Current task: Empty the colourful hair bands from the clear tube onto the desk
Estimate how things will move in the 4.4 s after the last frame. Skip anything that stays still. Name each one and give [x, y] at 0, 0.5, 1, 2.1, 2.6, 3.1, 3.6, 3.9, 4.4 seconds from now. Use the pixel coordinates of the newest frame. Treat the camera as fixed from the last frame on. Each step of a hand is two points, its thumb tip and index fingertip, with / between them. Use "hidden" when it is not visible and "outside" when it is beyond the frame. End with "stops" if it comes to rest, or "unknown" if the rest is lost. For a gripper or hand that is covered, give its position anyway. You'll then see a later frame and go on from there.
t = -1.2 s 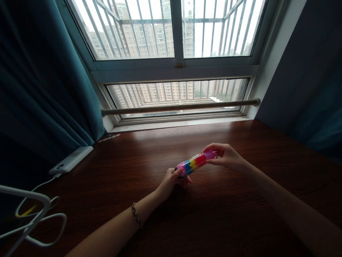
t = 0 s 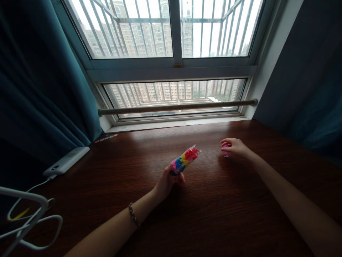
clear plastic tube: [185, 160] [186, 160] [186, 160] [171, 157] [141, 146] [135, 148] [136, 149] [139, 148] [141, 148]
pink cap with loop: [226, 148] [230, 148] [234, 154] [217, 160] stops
bunch of colourful hair bands: [185, 161] [185, 161] [186, 161] [171, 157] [141, 146] [135, 148] [136, 149] [138, 148] [141, 147]
left hand: [172, 163]/[181, 176] [172, 163]/[181, 177] [173, 164]/[182, 175] [162, 154]/[165, 152] [132, 144]/[140, 141] [126, 145]/[134, 142] [125, 145]/[135, 143] [139, 146]/[142, 146] [144, 147]/[143, 145]
right hand: [222, 149]/[221, 144] [230, 153]/[225, 147] [236, 158]/[227, 151] [204, 154]/[201, 148] [156, 155]/[156, 148] [172, 179]/[173, 175] [147, 159]/[147, 154] [148, 163]/[149, 147] [147, 161]/[146, 153]

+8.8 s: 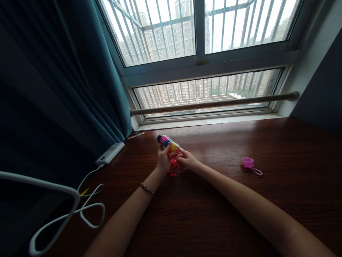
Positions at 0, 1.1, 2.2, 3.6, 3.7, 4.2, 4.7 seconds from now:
clear plastic tube: [169, 145] [168, 144] [164, 140] [168, 143] [167, 143] [163, 141] [163, 143]
bunch of colourful hair bands: [170, 148] [170, 148] [175, 162] stops
left hand: [171, 144]/[169, 142] [171, 144]/[168, 143] [170, 143]/[163, 137] [170, 142]/[169, 143] [169, 142]/[168, 142] [166, 141]/[162, 139] [164, 141]/[164, 142]
right hand: [174, 158]/[173, 154] [178, 155]/[176, 152] [179, 152]/[177, 153] [176, 154]/[174, 152] stops

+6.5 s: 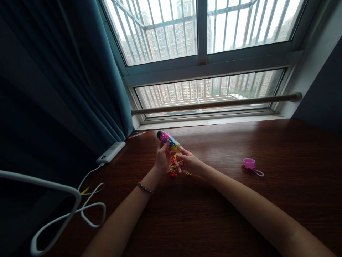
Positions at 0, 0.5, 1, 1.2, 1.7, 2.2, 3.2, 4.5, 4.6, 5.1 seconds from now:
left hand: [170, 142]/[170, 139] [168, 141]/[169, 140] [169, 142]/[166, 139] [169, 142]/[166, 139] [164, 141]/[161, 138] [167, 141]/[163, 138] [172, 141]/[167, 137] stops
right hand: [176, 156]/[173, 152] [178, 153]/[173, 153] [179, 154]/[176, 153] [179, 154]/[176, 153] [178, 154]/[179, 154] [179, 152]/[177, 150] [179, 153]/[180, 151] [179, 151]/[178, 151] [180, 151]/[181, 151] [179, 154]/[177, 146]

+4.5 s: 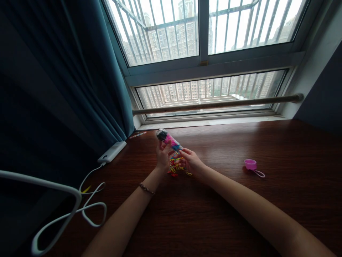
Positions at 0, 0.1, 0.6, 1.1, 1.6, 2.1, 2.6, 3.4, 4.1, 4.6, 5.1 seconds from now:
left hand: [171, 142]/[168, 138] [170, 141]/[166, 137] [169, 142]/[167, 140] [175, 143]/[173, 141] [170, 142]/[169, 141] [169, 141]/[167, 139] [165, 141]/[164, 138] [173, 144]/[174, 142] [170, 142]/[168, 140] [164, 140]/[163, 139] [168, 141]/[167, 140]

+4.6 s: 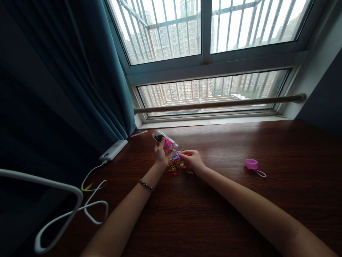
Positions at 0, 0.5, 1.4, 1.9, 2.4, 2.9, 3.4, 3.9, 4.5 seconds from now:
clear plastic tube: [165, 141] [168, 141] [175, 144] [171, 143] [167, 141] [166, 141] [175, 142] [169, 141] [167, 139]
left hand: [165, 139]/[164, 138] [169, 140]/[168, 139] [175, 143]/[175, 142] [171, 141]/[171, 141] [167, 140]/[167, 141] [166, 140]/[165, 138] [174, 143]/[176, 140] [168, 141]/[168, 138] [171, 140]/[163, 131]
right hand: [179, 155]/[180, 155] [181, 152]/[182, 152] [176, 158]/[175, 152] [180, 154]/[177, 154] [181, 153]/[182, 152] [182, 151]/[179, 147] [176, 161]/[176, 146] [178, 159]/[176, 148] [180, 152]/[180, 153]

